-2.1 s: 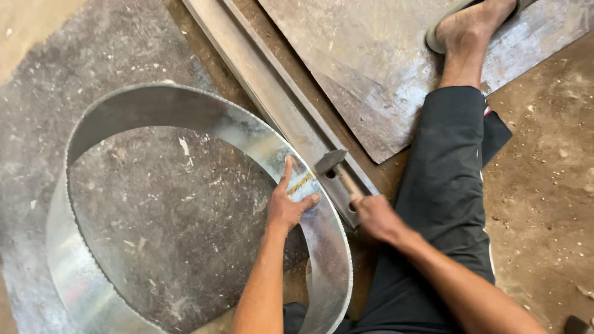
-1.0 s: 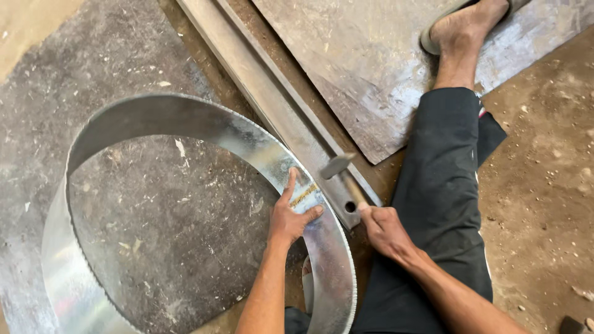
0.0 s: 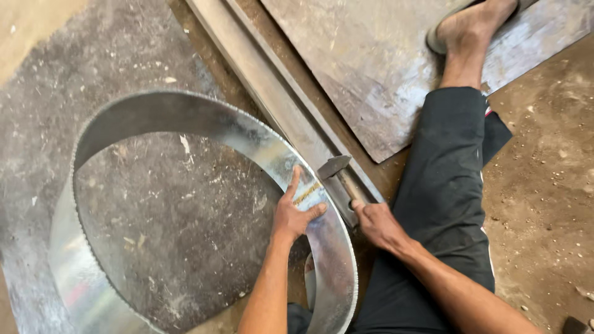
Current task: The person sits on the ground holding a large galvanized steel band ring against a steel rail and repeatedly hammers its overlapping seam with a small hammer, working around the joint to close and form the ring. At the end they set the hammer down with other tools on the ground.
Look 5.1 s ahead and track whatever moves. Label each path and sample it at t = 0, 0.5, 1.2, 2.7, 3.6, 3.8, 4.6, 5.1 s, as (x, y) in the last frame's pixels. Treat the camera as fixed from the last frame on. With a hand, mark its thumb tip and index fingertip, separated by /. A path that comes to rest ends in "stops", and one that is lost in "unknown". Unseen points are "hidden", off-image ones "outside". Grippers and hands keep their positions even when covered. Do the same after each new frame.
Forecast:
large galvanized steel band ring: (203, 226) (204, 224) (203, 217) (193, 222) (205, 225) (209, 225) (198, 219) (199, 213)
small wooden-handled hammer: (344, 182) (362, 165) (354, 165) (339, 181) (388, 167) (357, 179) (375, 164) (351, 174)
left hand: (325, 208)/(296, 165) (324, 209)/(295, 166) (322, 208)/(295, 165) (312, 187)/(269, 144) (317, 200)/(279, 156) stops
right hand: (356, 201)/(368, 220) (367, 193)/(369, 215) (363, 190)/(366, 209) (350, 203)/(367, 223) (381, 199)/(375, 222) (369, 200)/(370, 225) (377, 194)/(371, 219) (367, 192)/(371, 219)

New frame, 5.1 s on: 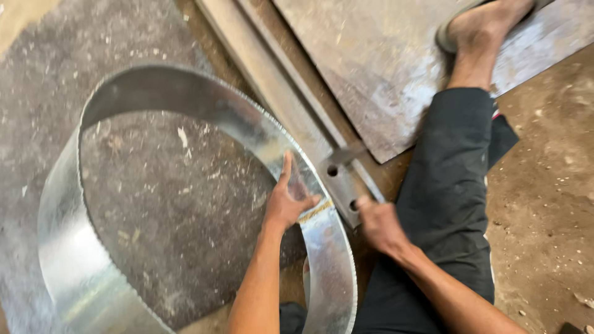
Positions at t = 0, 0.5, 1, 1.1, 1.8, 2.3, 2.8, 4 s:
large galvanized steel band ring: (198, 212) (200, 208) (194, 204) (198, 204) (194, 203) (196, 201) (201, 199) (215, 211)
small wooden-handled hammer: (354, 174) (351, 169) (384, 150) (348, 170) (361, 158) (343, 165) (340, 172) (372, 214)
right hand: (369, 193)/(372, 221) (359, 191)/(364, 215) (374, 185)/(371, 210) (362, 187)/(368, 212) (366, 179)/(364, 205) (351, 181)/(360, 207) (350, 189)/(365, 209) (377, 244)/(385, 254)

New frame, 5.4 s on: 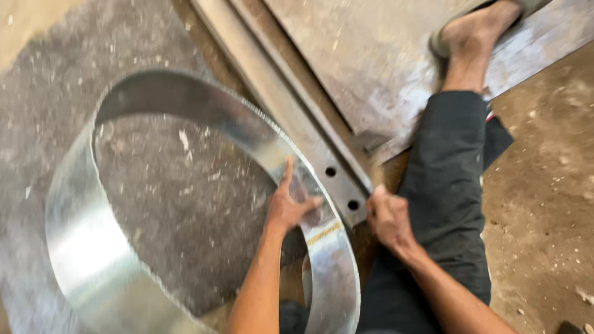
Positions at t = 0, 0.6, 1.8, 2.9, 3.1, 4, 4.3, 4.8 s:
large galvanized steel band ring: (203, 213) (201, 212) (197, 199) (192, 191) (195, 196) (190, 206) (207, 227) (203, 222)
small wooden-handled hammer: (374, 164) (341, 177) (374, 151) (369, 144) (332, 166) (344, 181) (358, 187) (383, 166)
left hand: (321, 204)/(286, 156) (321, 204)/(288, 156) (321, 204)/(291, 155) (317, 202)/(291, 158) (318, 201)/(291, 153) (315, 190)/(278, 143) (326, 200)/(286, 154) (325, 198)/(286, 153)
right hand: (378, 193)/(369, 217) (352, 201)/(361, 224) (378, 178)/(371, 205) (371, 171)/(364, 196) (351, 181)/(359, 203) (354, 203)/(372, 221) (372, 211)/(383, 235) (387, 194)/(379, 220)

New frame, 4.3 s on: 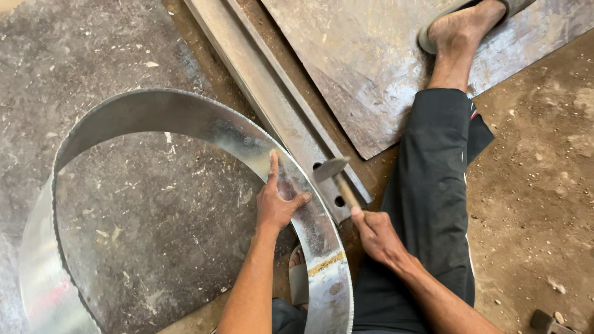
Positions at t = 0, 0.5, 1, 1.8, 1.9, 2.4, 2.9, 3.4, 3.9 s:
large galvanized steel band ring: (186, 227) (182, 222) (186, 213) (190, 210) (187, 210) (181, 206) (181, 202) stops
small wooden-handled hammer: (343, 186) (367, 165) (334, 187) (336, 177) (356, 161) (347, 164) (334, 170) (362, 149) (335, 157)
right hand: (356, 210)/(366, 234) (371, 193)/(363, 219) (342, 207)/(357, 225) (344, 197)/(354, 216) (363, 190)/(355, 213) (356, 189)/(355, 211) (344, 189)/(351, 212) (363, 181)/(355, 204) (349, 178)/(351, 204)

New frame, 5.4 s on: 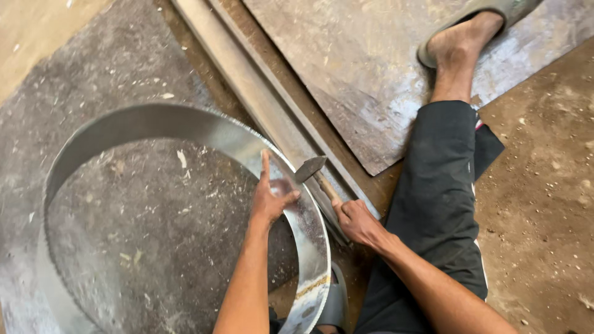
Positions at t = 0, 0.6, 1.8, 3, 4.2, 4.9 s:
large galvanized steel band ring: (185, 230) (200, 236) (195, 229) (193, 226) (195, 216) (189, 228)
small wooden-handled hammer: (322, 182) (369, 169) (375, 164) (341, 175) (326, 178) (345, 204)
left hand: (299, 195)/(261, 151) (314, 214)/(277, 167) (314, 216)/(280, 169) (313, 217)/(282, 167) (313, 217)/(282, 167) (314, 211)/(274, 166)
right hand: (333, 201)/(353, 222) (372, 204)/(365, 228) (376, 193)/(366, 218) (350, 192)/(359, 218) (335, 198)/(354, 218) (355, 223)/(375, 247)

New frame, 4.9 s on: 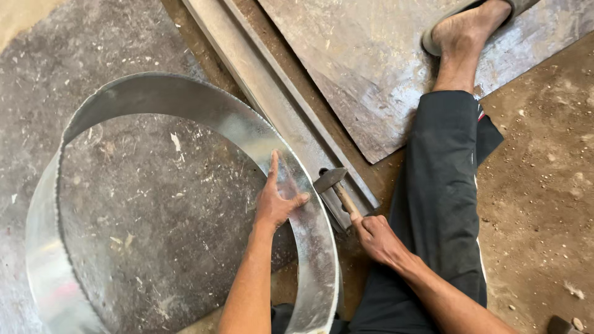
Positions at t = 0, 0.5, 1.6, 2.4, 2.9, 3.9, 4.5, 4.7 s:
large galvanized steel band ring: (183, 213) (201, 220) (191, 219) (187, 206) (182, 202) (183, 200) (196, 190) (185, 199)
small wooden-handled hammer: (342, 193) (340, 180) (336, 179) (339, 166) (372, 143) (329, 162) (325, 171) (327, 171)
left hand: (311, 199)/(271, 152) (309, 198)/(270, 152) (309, 201)/(272, 155) (308, 199)/(274, 151) (307, 200)/(274, 156) (309, 199)/(277, 150) (310, 202)/(271, 158) (300, 180)/(257, 140)
right hand: (351, 212)/(369, 236) (350, 201)/(357, 222) (347, 200)/(354, 222) (347, 187)/(355, 210) (369, 176)/(359, 202) (335, 181)/(345, 203) (339, 190)/(356, 209) (338, 189)/(355, 210)

